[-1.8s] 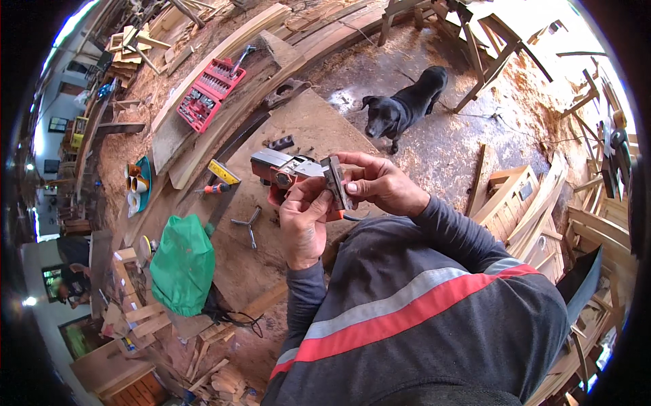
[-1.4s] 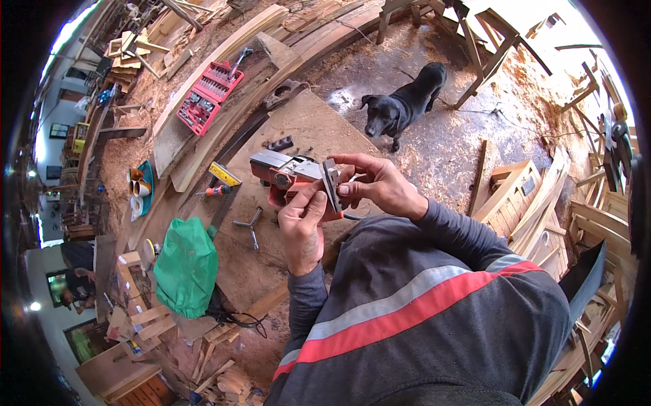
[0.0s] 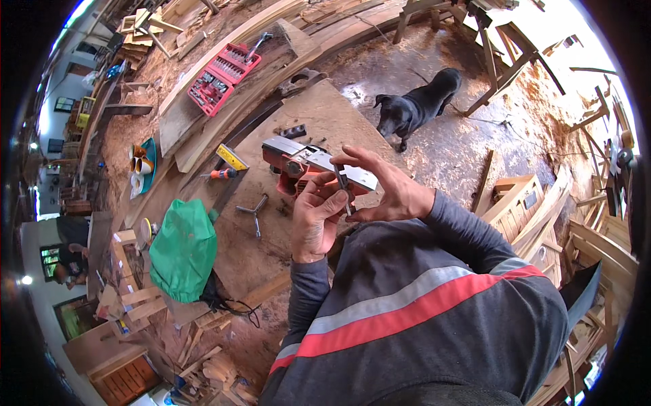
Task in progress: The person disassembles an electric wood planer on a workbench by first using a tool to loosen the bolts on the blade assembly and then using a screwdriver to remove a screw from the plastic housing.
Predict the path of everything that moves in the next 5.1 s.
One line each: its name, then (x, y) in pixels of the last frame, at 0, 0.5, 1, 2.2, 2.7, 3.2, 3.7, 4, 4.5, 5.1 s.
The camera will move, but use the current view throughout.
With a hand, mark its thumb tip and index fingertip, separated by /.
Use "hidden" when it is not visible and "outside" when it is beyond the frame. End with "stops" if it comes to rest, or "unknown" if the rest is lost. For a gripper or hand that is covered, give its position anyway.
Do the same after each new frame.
red electric planer: (309, 168) (309, 168) (309, 168) (309, 168) (314, 174) (318, 187) (304, 210) stops
dark three-hole blade clamp plate: (293, 132) (293, 132) (293, 132) (293, 132) (294, 128) (300, 125) (301, 199) (296, 202) (293, 209) (298, 206)
left hand: (340, 192)/(333, 172) (344, 188)/(339, 166) (346, 192)/(342, 168) (249, 231)/(233, 233) (295, 145)/(263, 161) (302, 174)/(288, 157) (282, 205)/(272, 176) (281, 204)/(269, 178) (283, 206)/(270, 194) (281, 210)/(266, 198)
right hand: (358, 223)/(346, 145) (358, 223)/(343, 152) (361, 225)/(346, 159) (355, 132)/(357, 118) (300, 134)/(304, 119) (310, 127)/(315, 123) (321, 190)/(312, 179) (317, 190)/(310, 181) (317, 193)/(310, 184) (312, 193)/(318, 183)

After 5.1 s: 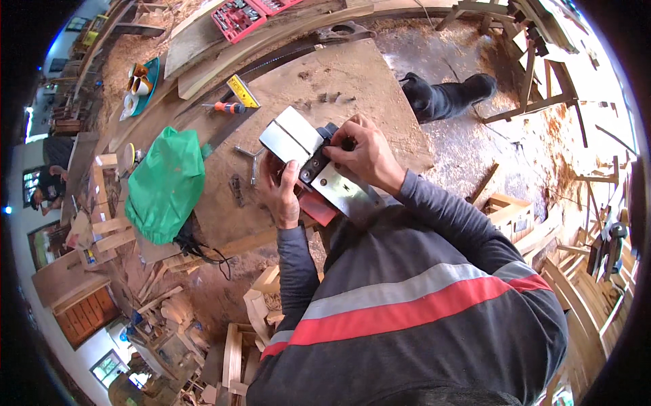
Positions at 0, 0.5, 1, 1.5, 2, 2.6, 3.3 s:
left hand: (291, 162)/(276, 145) (297, 169)/(278, 151) (301, 172)/(283, 156) (311, 167)/(290, 154) (312, 167)/(293, 154) (316, 164)/(292, 153) (315, 174)/(289, 157)
right hand: (331, 153)/(340, 144) (326, 154)/(336, 146) (327, 153)/(338, 147) (357, 101)/(353, 95) (339, 161)/(329, 149) (342, 174)/(332, 163) (337, 175)/(330, 164)

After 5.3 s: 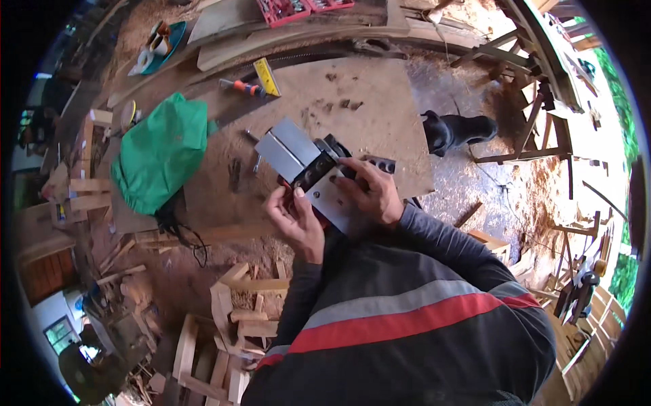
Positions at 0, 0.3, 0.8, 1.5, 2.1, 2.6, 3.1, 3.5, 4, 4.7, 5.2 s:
dark three-hole blade clamp plate: (314, 172) (313, 177) (313, 176) (314, 175) (314, 176) (310, 177) (287, 183) (316, 172) (320, 160) (350, 125) (345, 141)
left hand: (298, 191)/(285, 184) (317, 208)/(294, 195) (310, 206)/(295, 194) (331, 209)/(293, 191) (312, 199)/(296, 190) (297, 193)/(291, 195) (261, 192)/(251, 188) (316, 177)/(310, 136) (303, 165)/(296, 137) (316, 176)/(329, 169) (255, 158)/(259, 153)
right hand: (341, 183)/(342, 159) (336, 191)/(334, 168) (336, 179)/(335, 165) (335, 166)/(340, 159) (334, 164)/(335, 159) (331, 171)/(334, 164) (323, 184)/(321, 175) (326, 192)/(327, 167) (338, 164)/(341, 157) (361, 135)/(363, 143) (356, 143)/(357, 149)

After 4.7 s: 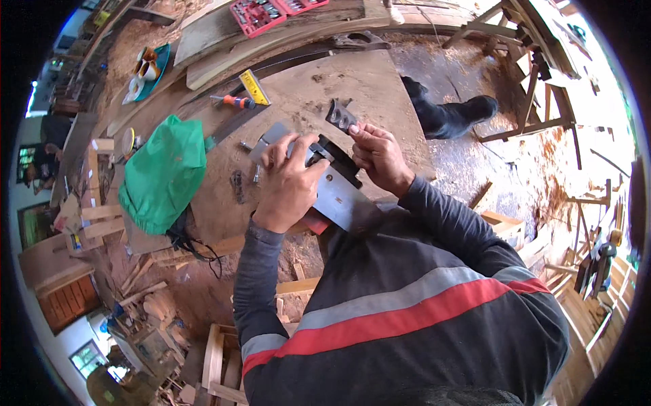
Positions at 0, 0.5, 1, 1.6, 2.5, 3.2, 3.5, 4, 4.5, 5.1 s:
dark three-hole blade clamp plate: (342, 118) (338, 135) (306, 175) (313, 171) stops
left hand: (313, 174)/(325, 165) (248, 164)/(252, 159) (300, 189)/(286, 189) (296, 183)/(285, 190) (301, 178)/(290, 183) (304, 178)/(293, 183) (303, 178)/(292, 182) (303, 183)/(292, 180) (303, 184)/(295, 183) (306, 187)/(298, 187)
right hand: (354, 127)/(357, 134) (349, 136)/(351, 142) (328, 167)/(330, 159) (351, 149)/(349, 144) (332, 177)/(325, 169) (333, 182)/(324, 176) (327, 175)/(324, 167) (342, 173)/(334, 164) (332, 182)/(324, 170) (330, 179)/(322, 172)

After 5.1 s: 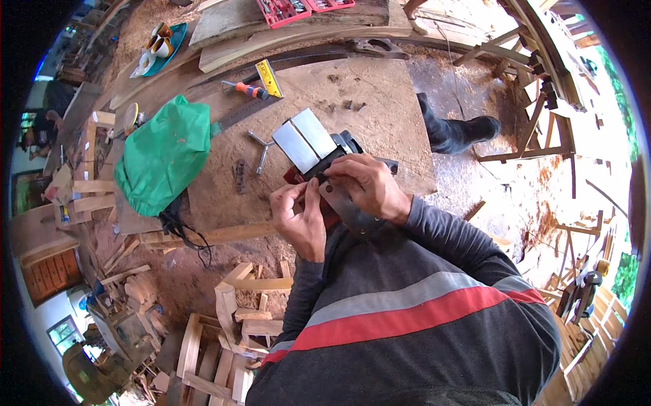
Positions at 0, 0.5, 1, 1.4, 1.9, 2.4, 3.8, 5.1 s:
red electric planer: (327, 172) (323, 175) (322, 172) (322, 172) (323, 176) (319, 176) (331, 166) (325, 147)
dark three-hole blade clamp plate: (324, 166) (323, 169) (320, 166) (317, 167) (321, 169) (315, 173) (331, 164) (298, 137)
left hand: (313, 184)/(305, 184) (314, 188)/(303, 185) (321, 199)/(309, 184) (306, 196)/(302, 189) (309, 186)/(301, 189) (305, 185)/(294, 184) (330, 207)/(316, 181) (285, 149)/(277, 143)
right hand: (339, 180)/(332, 172) (341, 185)/(343, 170) (325, 195)/(325, 177) (314, 186)/(315, 185) (377, 140)/(370, 143) (339, 171)/(329, 164) (339, 194)/(337, 171) (351, 131)/(358, 133)

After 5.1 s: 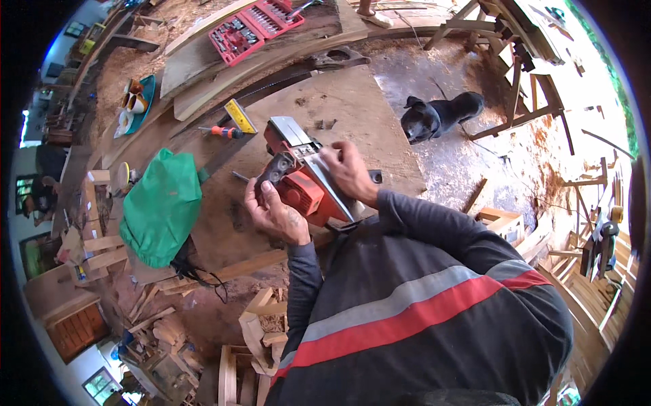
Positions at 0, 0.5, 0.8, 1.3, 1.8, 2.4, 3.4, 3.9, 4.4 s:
red electric planer: (305, 173) (303, 168) (303, 168) (303, 168) (303, 168) (312, 181) (257, 210) (265, 229) (270, 242)
dark three-hole blade clamp plate: (274, 173) (363, 177) (346, 166) (374, 173) (377, 157) (369, 151) (373, 150) stops
left hand: (264, 187)/(256, 182) (352, 190)/(349, 184) (333, 174)/(327, 167) (362, 181)/(360, 167) (358, 142)/(355, 131) (315, 144)/(299, 125) (247, 236)/(250, 220) (255, 257)/(255, 241) (266, 271)/(266, 255)
right hand: (325, 152)/(335, 150) (370, 149)/(351, 164) (392, 153)/(384, 139) (375, 188)/(365, 173) (386, 164)/(379, 143) (374, 145)/(377, 144) (330, 128)/(314, 121) (288, 167)/(276, 156) (275, 177)/(268, 174)

